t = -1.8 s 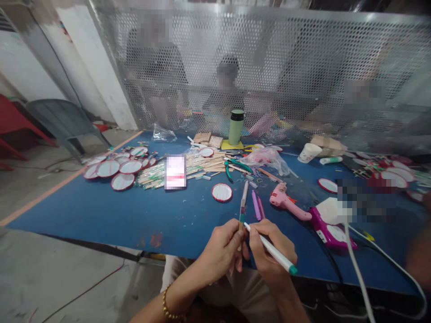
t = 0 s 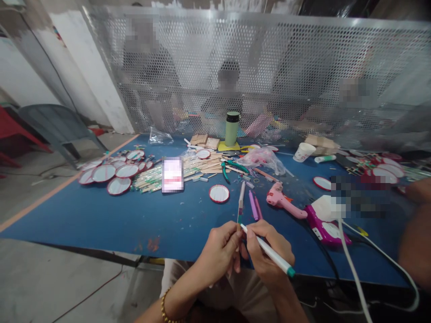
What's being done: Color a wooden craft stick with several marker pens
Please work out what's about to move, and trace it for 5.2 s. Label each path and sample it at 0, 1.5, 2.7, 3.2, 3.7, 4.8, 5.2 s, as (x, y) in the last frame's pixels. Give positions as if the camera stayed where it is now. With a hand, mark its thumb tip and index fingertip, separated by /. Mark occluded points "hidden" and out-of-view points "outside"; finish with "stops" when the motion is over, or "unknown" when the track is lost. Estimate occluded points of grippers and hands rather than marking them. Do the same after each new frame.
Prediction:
white marker with green end: (268, 250) (267, 250) (267, 250) (267, 250) (267, 249) (287, 243) (289, 237)
right hand: (251, 229)/(247, 236) (250, 229)/(246, 236) (251, 228)/(246, 235) (251, 228)/(246, 234) (251, 229)/(246, 236) (269, 222)/(268, 221) (283, 228)/(272, 221)

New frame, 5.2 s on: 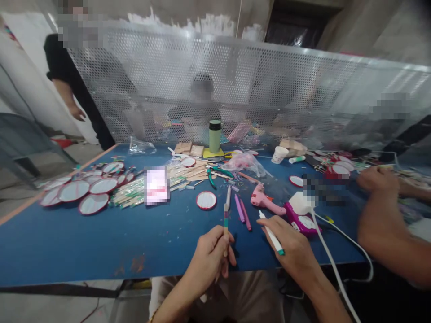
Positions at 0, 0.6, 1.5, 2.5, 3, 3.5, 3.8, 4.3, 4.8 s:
white marker with green end: (271, 234) (261, 229) (256, 219) (251, 207) (254, 211) (257, 217) stops
light grey marker: (228, 198) (228, 198) (228, 198) (228, 198) (223, 203) (285, 194) (267, 218) (290, 214) (233, 212)
right hand: (267, 227)/(257, 222) (261, 231)/(259, 219) (259, 218)/(256, 218) (247, 209)/(245, 215) (226, 196)/(227, 201) (266, 192)/(264, 195) (263, 213)/(256, 216) (277, 208)/(272, 209) (232, 209)/(228, 208)

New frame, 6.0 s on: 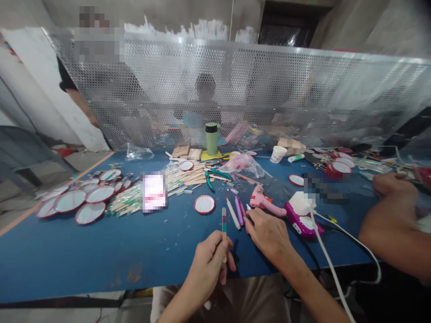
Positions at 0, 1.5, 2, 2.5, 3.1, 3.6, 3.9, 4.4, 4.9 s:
dark pink marker: (243, 214) (248, 216) (257, 233) (278, 230) (272, 239) (257, 250) (254, 251) (255, 252) (259, 252)
right hand: (248, 215)/(247, 217) (253, 223)/(247, 207) (256, 236)/(250, 223) (275, 239)/(273, 228) (252, 227)/(248, 231) (239, 236)/(234, 243) (238, 236)/(233, 246) (238, 237)/(232, 244) (243, 235)/(238, 235)

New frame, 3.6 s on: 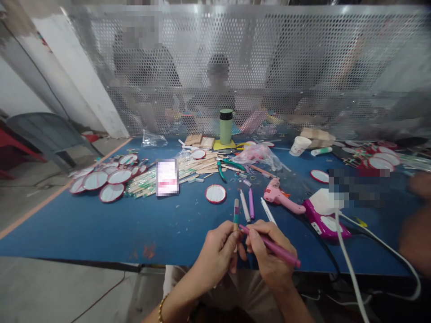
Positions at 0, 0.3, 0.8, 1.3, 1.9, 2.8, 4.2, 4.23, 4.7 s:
dark pink marker: (271, 246) (267, 247) (268, 247) (273, 247) (268, 233) (263, 214) stops
light purple marker: (251, 204) (251, 204) (251, 204) (251, 204) (251, 204) (291, 220) (267, 246) (267, 246) (273, 245)
right hand: (251, 228)/(245, 234) (249, 229)/(244, 237) (249, 229)/(243, 236) (255, 228)/(249, 227) (259, 206)/(253, 206) (275, 210)/(275, 216) (249, 232)/(243, 233) (250, 232)/(244, 233) (256, 229)/(250, 226)

